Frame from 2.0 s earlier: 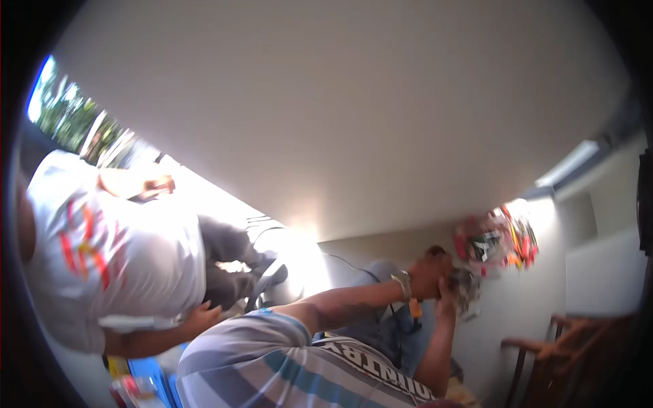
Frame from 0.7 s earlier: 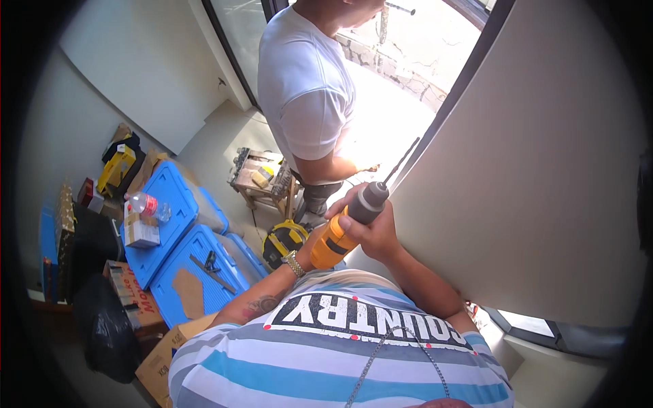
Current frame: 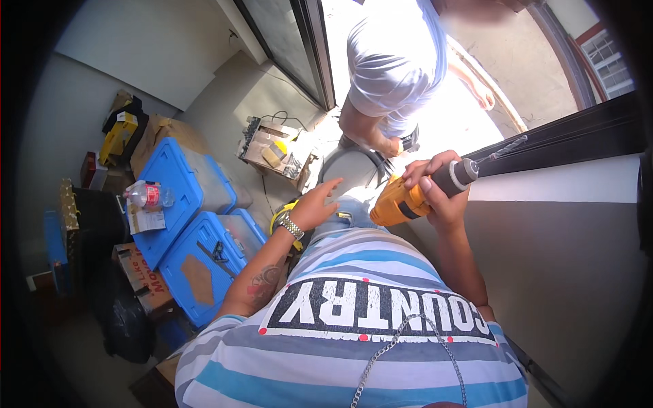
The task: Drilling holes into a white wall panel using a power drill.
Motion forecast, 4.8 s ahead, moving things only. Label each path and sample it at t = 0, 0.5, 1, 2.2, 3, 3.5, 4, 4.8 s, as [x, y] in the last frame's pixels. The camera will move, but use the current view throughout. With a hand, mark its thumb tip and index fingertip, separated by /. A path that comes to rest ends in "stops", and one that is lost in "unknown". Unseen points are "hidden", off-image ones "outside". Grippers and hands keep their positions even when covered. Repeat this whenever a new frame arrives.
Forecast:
yellow corded power drill: [418, 196] [423, 148] [428, 97] [464, 95] [465, 101] [460, 149] [456, 161] [432, 117]
left hand: [338, 205]/[340, 177] [350, 150]/[358, 138] [358, 81]/[367, 79] [491, 112]/[496, 125] [559, 116]/[562, 125] [542, 174]/[539, 183] [551, 199]/[549, 206] [475, 153]/[473, 161]
right hand: [419, 177]/[430, 166] [417, 139]/[431, 131] [430, 98]/[445, 99] [462, 91]/[472, 98] [466, 102]/[476, 105] [468, 163]/[468, 170] [467, 177]/[467, 178] [439, 128]/[436, 133]

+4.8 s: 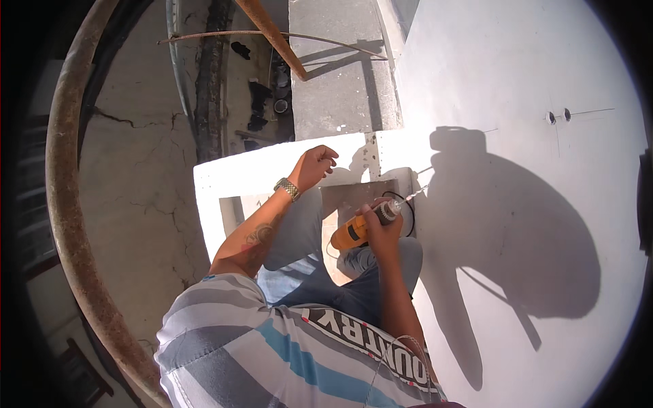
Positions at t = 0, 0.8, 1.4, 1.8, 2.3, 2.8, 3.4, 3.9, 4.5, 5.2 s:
yellow corded power drill: [360, 226] [351, 180] [361, 178] [373, 178] stops
left hand: [329, 160]/[335, 156] [338, 172]/[351, 183] [351, 169]/[358, 183] [364, 169]/[375, 188] stops
right hand: [364, 206]/[371, 204] [387, 149]/[379, 158] [393, 152]/[387, 163] [385, 169]/[391, 190] [368, 220]/[374, 231] [331, 224]/[341, 233] [328, 226]/[338, 235] stops

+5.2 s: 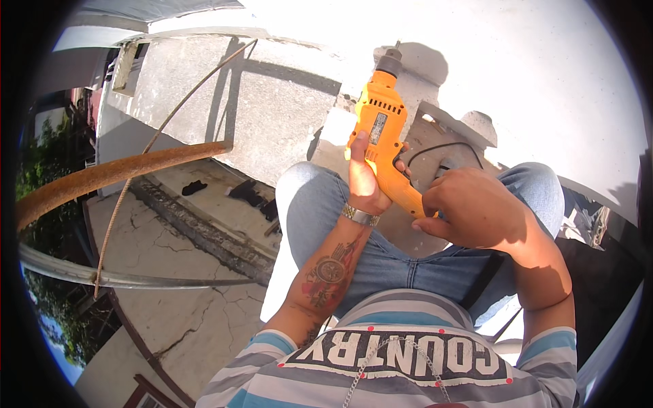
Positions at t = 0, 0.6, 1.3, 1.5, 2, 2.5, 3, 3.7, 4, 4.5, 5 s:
right hand: [424, 221]/[440, 216] [414, 229]/[424, 220] unknown

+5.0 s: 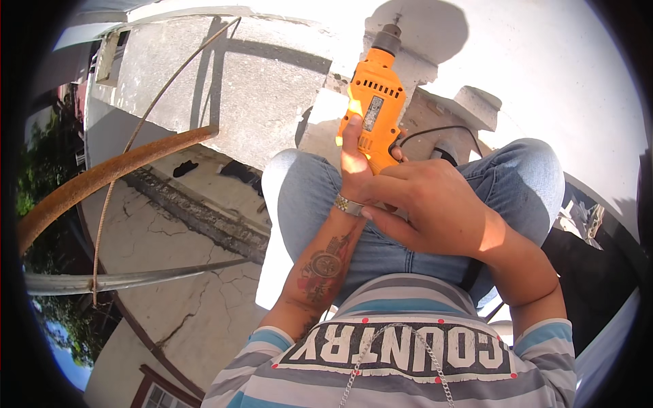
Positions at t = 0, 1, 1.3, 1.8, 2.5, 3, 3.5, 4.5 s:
left hand: [352, 110]/[385, 110] [350, 111]/[384, 105] [352, 107]/[389, 99] [354, 109]/[389, 97] [352, 108]/[387, 100] stops
right hand: [377, 213]/[378, 201] [401, 121]/[401, 116] [392, 124]/[394, 118] [392, 129]/[396, 123] [394, 139]/[395, 129] [393, 139]/[394, 129] [395, 139]/[394, 129] [390, 146]/[389, 136]

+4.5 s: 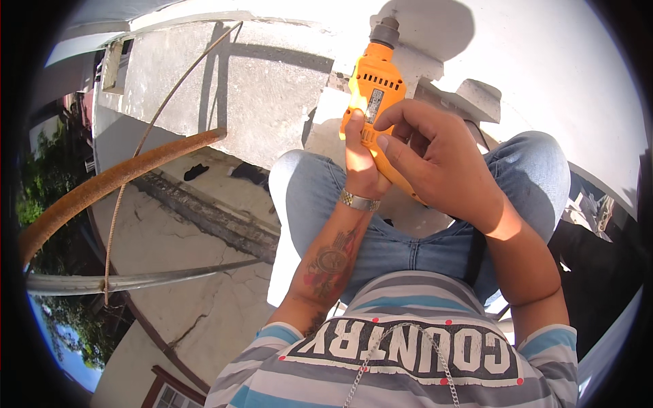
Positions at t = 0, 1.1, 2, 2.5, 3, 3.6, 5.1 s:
yellow corded power drill: [377, 100] [378, 100] [367, 122] [376, 97] stops
left hand: [354, 110]/[389, 100] [355, 108]/[387, 93] [342, 129]/[377, 114] [354, 104]/[386, 91] [346, 102]/[385, 87] [351, 102]/[386, 88] [353, 102]/[388, 89]
right hand: [389, 139]/[388, 129] [399, 100]/[408, 76] [376, 126]/[393, 95] [387, 116]/[402, 76] stops

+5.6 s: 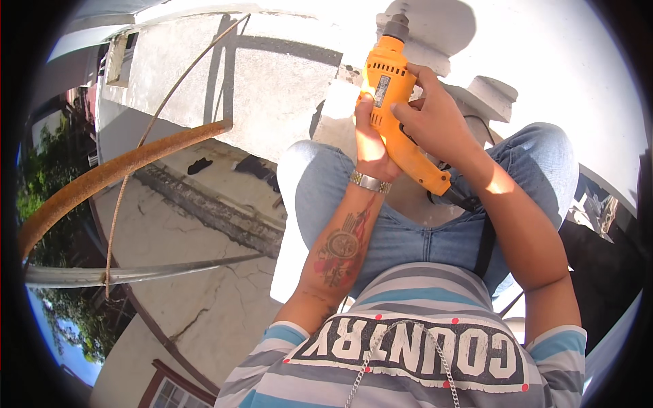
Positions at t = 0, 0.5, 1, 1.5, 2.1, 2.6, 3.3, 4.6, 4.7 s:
yellow corded power drill: [387, 89] [388, 88] [388, 88] [388, 87] [388, 84] [383, 97] [290, 150] hidden hidden
left hand: [364, 94]/[398, 82] [365, 94]/[400, 82] [363, 93]/[398, 81] [365, 92]/[396, 79] [367, 88]/[398, 77] [361, 101]/[395, 88] [270, 182]/[308, 146] unknown
right hand: [401, 104]/[413, 67] [401, 105]/[412, 71] [401, 106]/[411, 69] [403, 102]/[413, 68] [405, 99]/[413, 69] [398, 107]/[407, 74] [342, 155]/[340, 112] unknown

